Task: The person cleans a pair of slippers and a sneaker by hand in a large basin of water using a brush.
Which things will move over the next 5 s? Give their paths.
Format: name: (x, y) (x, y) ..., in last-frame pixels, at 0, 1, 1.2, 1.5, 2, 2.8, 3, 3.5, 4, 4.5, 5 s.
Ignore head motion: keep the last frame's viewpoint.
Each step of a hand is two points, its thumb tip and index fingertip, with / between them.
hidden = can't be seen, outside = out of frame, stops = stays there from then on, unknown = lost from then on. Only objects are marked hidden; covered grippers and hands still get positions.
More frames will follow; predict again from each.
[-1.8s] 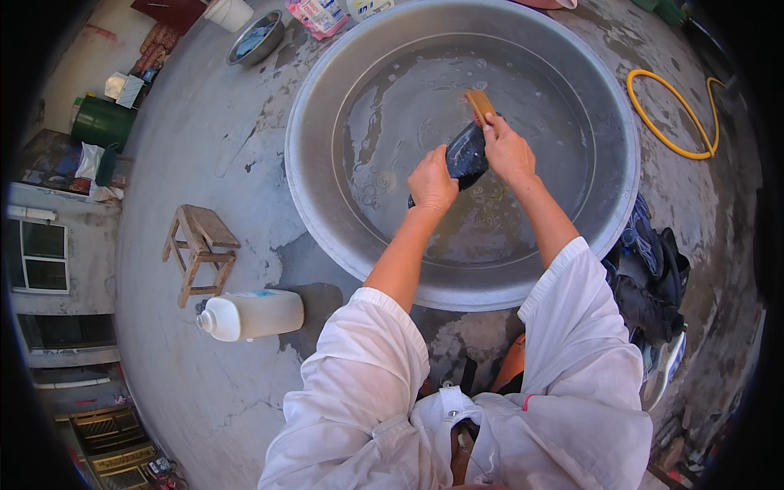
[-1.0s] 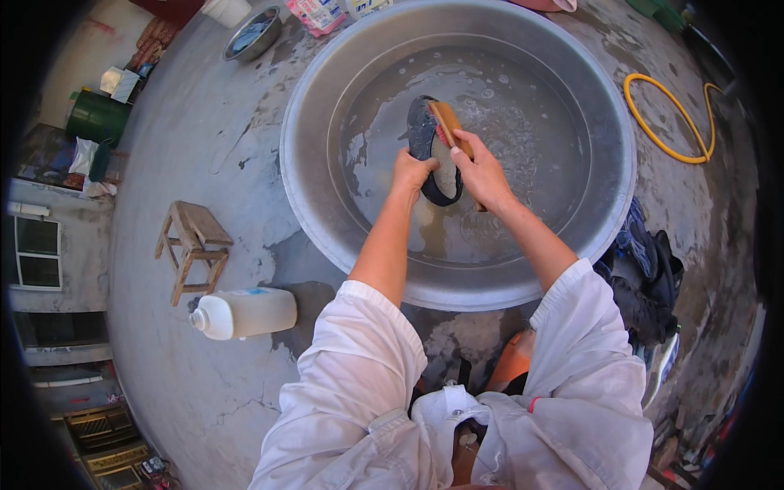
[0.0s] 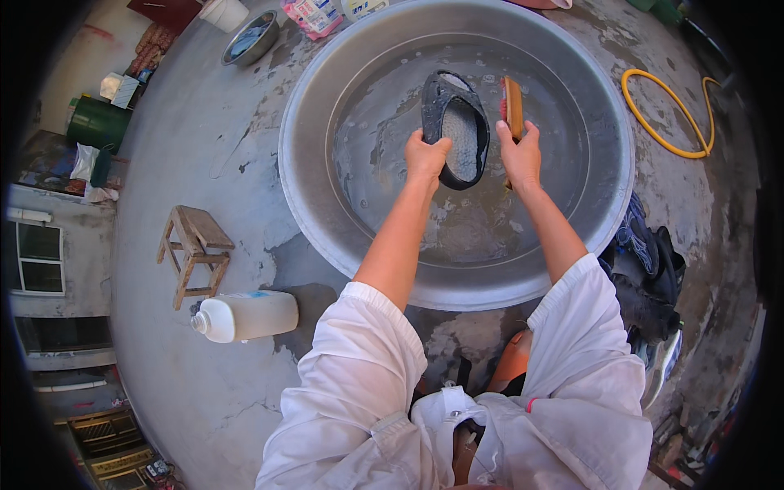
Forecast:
black slide slipper: (456, 130) (407, 127) (397, 123) (407, 111) (402, 102) (404, 102) (399, 103) (422, 93) (432, 119) (464, 133) (464, 125)
wooden scrub brush with red bristles: (513, 126) (498, 170) (448, 149) (434, 116) (441, 114) (457, 117) (452, 133) (519, 169) (505, 137) (513, 115) (524, 106)
left hand: (450, 143)/(442, 132) (404, 137)/(429, 134) (397, 131)/(422, 128) (418, 117)/(434, 111) (408, 104)/(429, 94) (415, 104)/(436, 90) (418, 102)/(434, 93) (417, 118)/(438, 116) (419, 130)/(428, 134) (452, 145)/(446, 141) (452, 147)/(445, 136)
right hand: (498, 127)/(517, 126) (492, 163)/(494, 151) (455, 173)/(454, 144) (439, 137)/(438, 112) (445, 128)/(446, 106) (457, 128)/(461, 106) (453, 156)/(458, 125) (509, 160)/(519, 152) (504, 139)/(506, 125) (502, 119)/(505, 105) (519, 102)/(523, 89)

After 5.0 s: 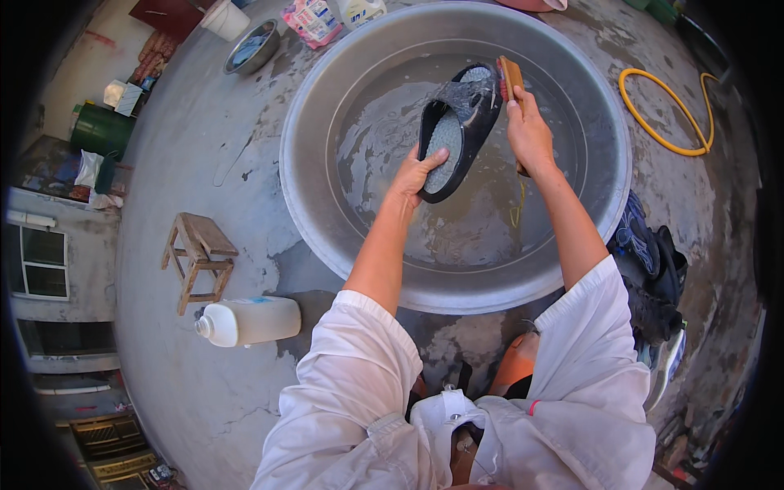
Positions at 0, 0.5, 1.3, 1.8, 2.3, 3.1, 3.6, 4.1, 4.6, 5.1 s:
black slide slipper: (458, 131) (446, 124) (475, 114) (453, 140) (416, 148) (431, 150) (428, 144) (423, 141) (444, 137) (426, 145)
wooden scrub brush with red bristles: (516, 110) (503, 107) (509, 143) (484, 151) (517, 194) (456, 145) (462, 144) (452, 138) (512, 159) (506, 143)
left hand: (446, 153)/(440, 142) (435, 146)/(434, 140) (473, 143)/(464, 135) (434, 134)/(439, 125) (416, 131)/(414, 129) (415, 125)/(431, 121) (401, 119)/(420, 111) (398, 121)/(418, 113) (415, 114)/(438, 108) (402, 124)/(425, 119)
right hand: (510, 106)/(515, 93) (502, 106)/(508, 94) (492, 116)/(493, 130) (459, 148)/(477, 149) (498, 190)/(514, 177) (459, 165)/(461, 138) (462, 159)/(465, 133) (452, 155)/(456, 127) (508, 146)/(515, 138) (503, 139)/(509, 125)

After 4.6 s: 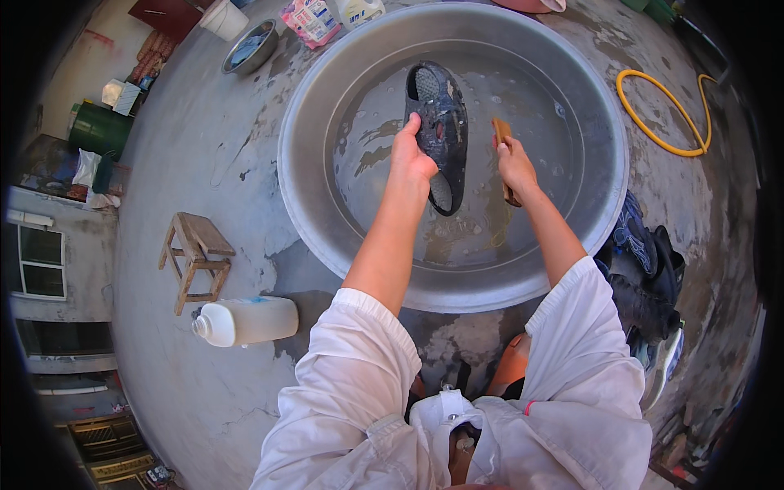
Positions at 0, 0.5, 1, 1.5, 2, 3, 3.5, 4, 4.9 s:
black slide slipper: (439, 137) (420, 146) (441, 148) (445, 153) (422, 153) (427, 135) (476, 131) (533, 176) (519, 105)
wooden scrub brush with red bristles: (506, 159) (500, 143) (480, 122) (482, 123) (493, 136) (512, 164) (542, 93) (592, 126) (556, 137)
left hand: (410, 115)/(432, 109) (396, 125)/(419, 120) (423, 121)/(447, 120) (425, 123)/(446, 125) (404, 129)/(418, 135) (429, 112)/(427, 115) (434, 96)/(471, 101) (498, 129)/(531, 155) (496, 72)/(501, 81)
right hand: (502, 146)/(509, 138) (497, 139)/(503, 125) (480, 136)/(478, 112) (480, 139)/(477, 115) (493, 134)/(497, 116) (507, 147)/(505, 145) (529, 81)/(526, 88) (582, 141)/(569, 109) (508, 157)/(560, 112)

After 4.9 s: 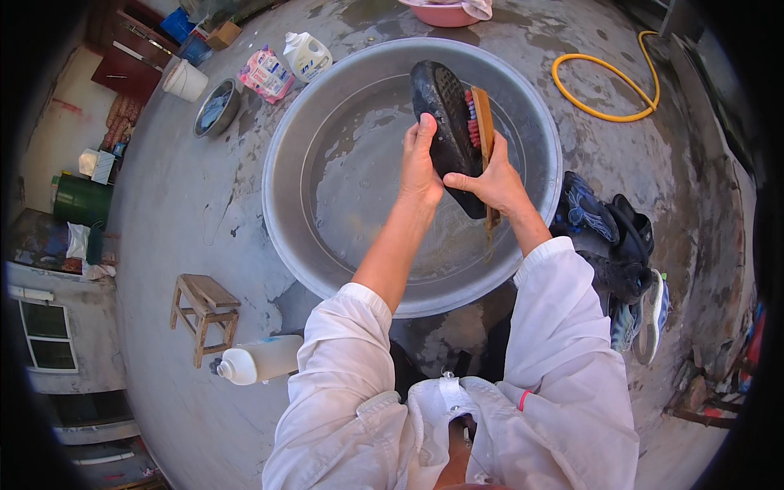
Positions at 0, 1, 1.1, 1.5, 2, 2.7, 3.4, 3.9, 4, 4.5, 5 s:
black slide slipper: (450, 135) (428, 136) (426, 136) (432, 132) (409, 139) (460, 129) (461, 134) (459, 143) (456, 145) (479, 140) (474, 164)
wooden scrub brush with red bristles: (486, 153) (464, 149) (462, 149) (465, 144) (458, 147) (506, 136) (509, 138) (503, 144) (501, 142) (518, 148) (519, 147)
left hand: (423, 116)/(433, 117) (409, 135)/(403, 115) (407, 133)/(403, 112) (406, 131)/(388, 111) (401, 121)/(365, 105) (441, 129)/(422, 119) (432, 130)/(422, 129) (435, 133)/(425, 133) (438, 132)/(426, 132) (467, 191)/(462, 181) (448, 347)/(451, 344)
right hand: (446, 182)/(489, 128) (428, 177)/(475, 132) (426, 176)/(475, 129) (424, 167)/(478, 123) (419, 166)/(456, 127) (486, 124)/(488, 109) (483, 126)/(497, 109) (481, 127)/(485, 117) (482, 124)/(482, 116) (505, 123)/(501, 118) (504, 127)/(497, 120)

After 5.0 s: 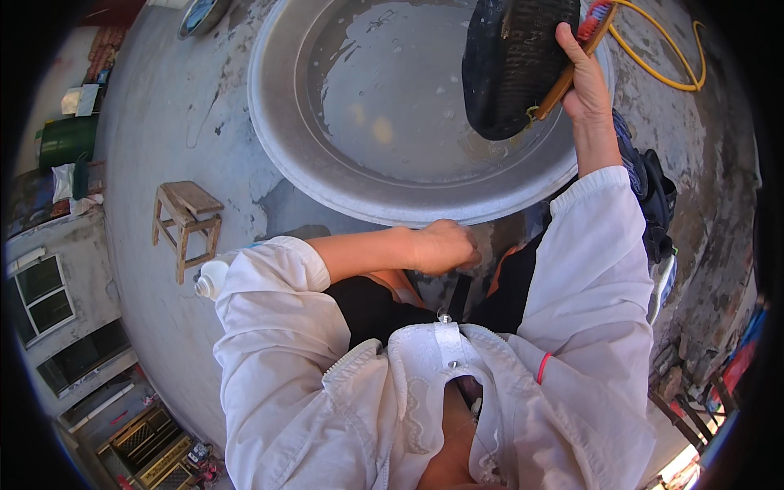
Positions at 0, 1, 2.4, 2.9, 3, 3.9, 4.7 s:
black slide slipper: (517, 61) (512, 56) (484, 70) (465, 71) (465, 72) (430, 54) (403, 37)
wooden scrub brush with red bristles: (576, 58) (572, 56) (548, 59) (524, 45) (524, 47) (486, 30) (477, 12)
left hand: (456, 268)/(459, 265) (469, 35)/(459, 14) (427, 38)/(429, 29) (393, 41)/(394, 32) (393, 40)/(396, 32) (353, 24)/(355, 23) (327, 11)/outside
right hand: (563, 30)/(552, 23) (548, 37)/(541, 22) (513, 46)/(512, 30) (490, 42)/(496, 22) (489, 43)/(497, 23) (448, 33)/(480, 19) (433, 16)/outside

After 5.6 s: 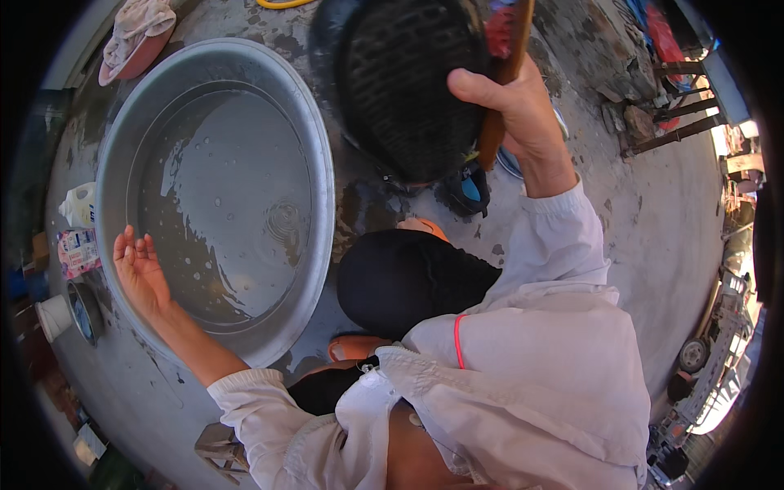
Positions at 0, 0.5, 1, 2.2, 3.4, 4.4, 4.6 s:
black slide slipper: (402, 83) (530, 212) hidden (498, 206) hidden hidden hidden
wooden scrub brush with red bristles: (507, 73) (555, 196) (502, 191) (531, 122) (144, 190) (201, 149) (268, 179)
gray-green sneaker with blue stripes: (507, 134) (507, 134) (507, 134) (504, 140) (169, 252) (153, 244) (149, 259)
left hand: (127, 249)/(122, 235) (136, 236)/(133, 225) (145, 225)/(144, 215) (142, 238)/(138, 229) (174, 231)/(168, 240) (152, 260)/(154, 244) (145, 282)/(148, 265)
right hand: (449, 86)/(453, 34) (527, 200)/(555, 202) (488, 196)/(510, 184) (514, 134)/(531, 130) (172, 207)/(152, 194) (172, 168)/(197, 146) (253, 191)/(247, 163)

